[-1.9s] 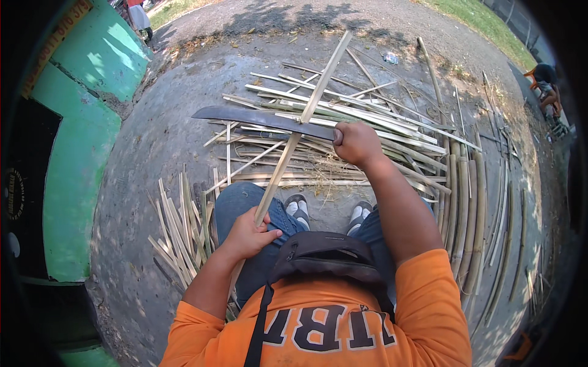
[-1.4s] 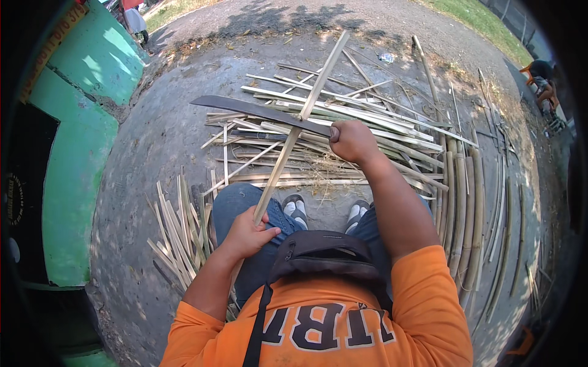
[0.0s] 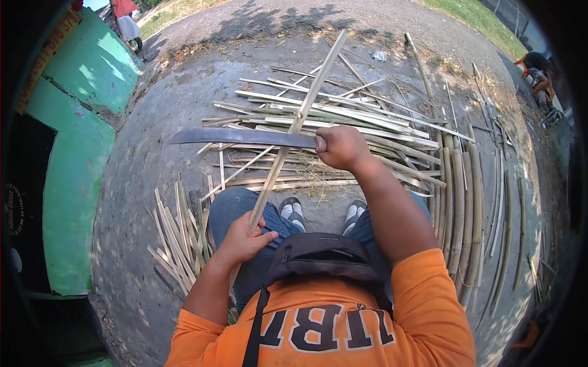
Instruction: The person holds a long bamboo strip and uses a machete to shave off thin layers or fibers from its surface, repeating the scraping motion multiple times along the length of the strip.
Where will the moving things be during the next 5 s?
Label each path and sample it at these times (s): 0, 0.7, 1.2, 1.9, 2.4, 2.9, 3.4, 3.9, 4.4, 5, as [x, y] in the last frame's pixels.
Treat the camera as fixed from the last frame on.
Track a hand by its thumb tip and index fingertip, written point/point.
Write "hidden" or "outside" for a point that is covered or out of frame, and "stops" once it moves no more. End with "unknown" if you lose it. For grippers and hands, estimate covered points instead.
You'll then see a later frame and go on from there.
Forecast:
machete: [255, 137] [253, 150] [282, 108] [273, 108] [289, 93] [274, 106] [260, 184] [266, 114] [306, 87] [310, 80]
long bamboo strip: [277, 167] [276, 166] [281, 168] [279, 161] [277, 164] [274, 159] [279, 156] [280, 157] [286, 159] [289, 154]
right hand: [321, 142]/[323, 142] [317, 146]/[321, 145] [338, 130]/[340, 130] [334, 130]/[336, 129] [343, 120]/[347, 123] [334, 123]/[337, 124] [309, 159]/[311, 157] [329, 133]/[331, 133] [354, 120]/[356, 122] [358, 116]/[359, 118]

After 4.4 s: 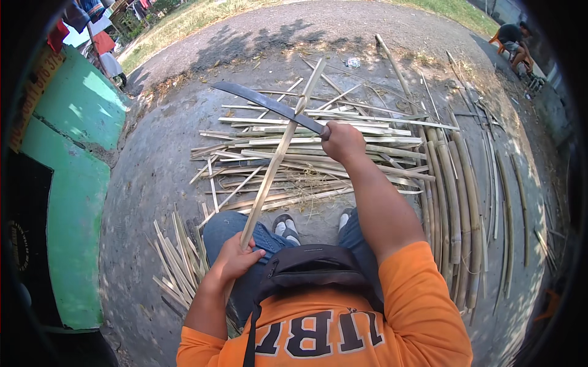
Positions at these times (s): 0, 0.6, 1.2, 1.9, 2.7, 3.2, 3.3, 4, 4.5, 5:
machete: [278, 107] [282, 101] [257, 126] [261, 126] [306, 84] [244, 182] [252, 156] [249, 171] [241, 151] [272, 104]
long bamboo strip: [268, 179] [270, 174] [265, 177] [269, 179] [275, 181] [261, 186] [267, 181] [268, 186] [254, 177] [247, 178]
left hand: [265, 252]/[253, 245] [264, 251]/[252, 244] [263, 253]/[252, 245] [263, 252]/[253, 246] [262, 252]/[255, 244] [257, 251]/[251, 243] [258, 254]/[252, 246] [254, 260]/[249, 251] [245, 273]/[237, 267] [240, 280]/[232, 275]
right hand: [329, 132]/[332, 134] [332, 127]/[334, 129] [317, 135]/[320, 135] [321, 131]/[324, 133] [343, 118]/[347, 124] [297, 155]/[302, 155] [313, 140]/[318, 142] [307, 150]/[311, 150] [306, 145]/[308, 145] [326, 127]/[328, 130]

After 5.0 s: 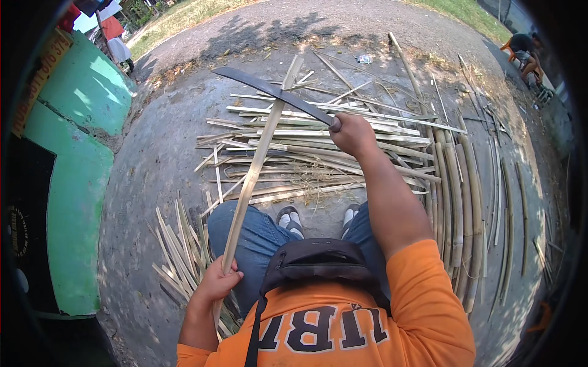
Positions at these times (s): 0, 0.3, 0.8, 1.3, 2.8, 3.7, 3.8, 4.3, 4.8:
machete: [283, 95] [247, 185] [260, 120] [280, 101] [276, 109] [246, 162] [249, 180] [253, 138] [282, 100]
long bamboo strip: [254, 169] [261, 168] [275, 169] [263, 176] [270, 188] stops
left hand: [242, 272]/[235, 267] [243, 267]/[236, 261] [244, 268]/[238, 262] [242, 291]/[235, 286] [242, 293]/[241, 298] [232, 286]/[238, 302] [232, 286]/[237, 302] [236, 285]/[239, 298] [239, 286]/[240, 296]
right hand: [337, 122]/[339, 124] [301, 155]/[306, 154] [325, 127]/[328, 126] [334, 121]/[337, 122] [333, 128]/[335, 130] [308, 149]/[312, 149] [305, 151]/[311, 151] [317, 137]/[322, 138] [331, 125]/[337, 129]

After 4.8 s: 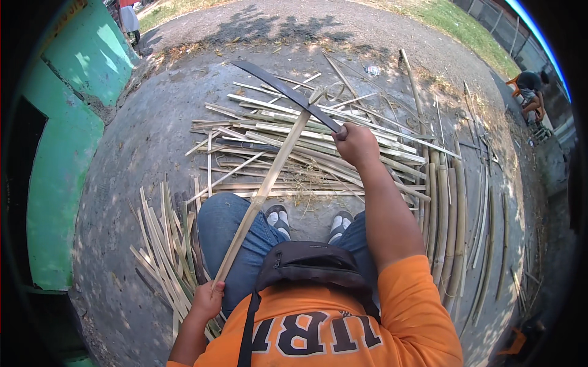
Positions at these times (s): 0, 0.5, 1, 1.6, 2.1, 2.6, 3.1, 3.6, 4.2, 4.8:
machete: [294, 95] [307, 87] [280, 106] [248, 174] [307, 76] [251, 153] [298, 86] [301, 83] [246, 164] [245, 176]
right hand: [339, 129]/[344, 134] [323, 140]/[336, 147] [338, 127]/[342, 129] [310, 151]/[316, 151] [338, 124]/[345, 125] [321, 152]/[322, 152] [343, 123]/[343, 127] [342, 122]/[345, 124] [311, 155]/[312, 155] [314, 173]/[319, 172]

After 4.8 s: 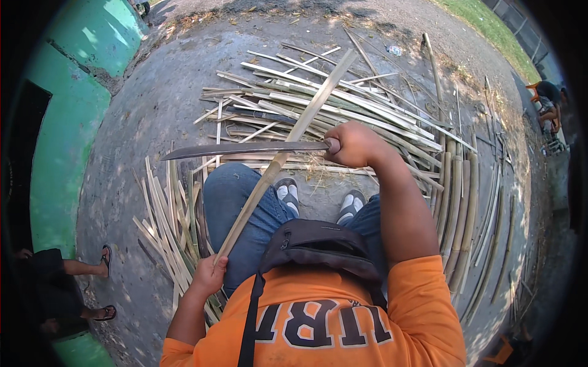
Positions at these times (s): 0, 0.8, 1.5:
machete: [257, 147] [284, 93] [261, 138]
right hand: [333, 150]/[337, 149] [352, 119]/[354, 123] [332, 134]/[334, 135]

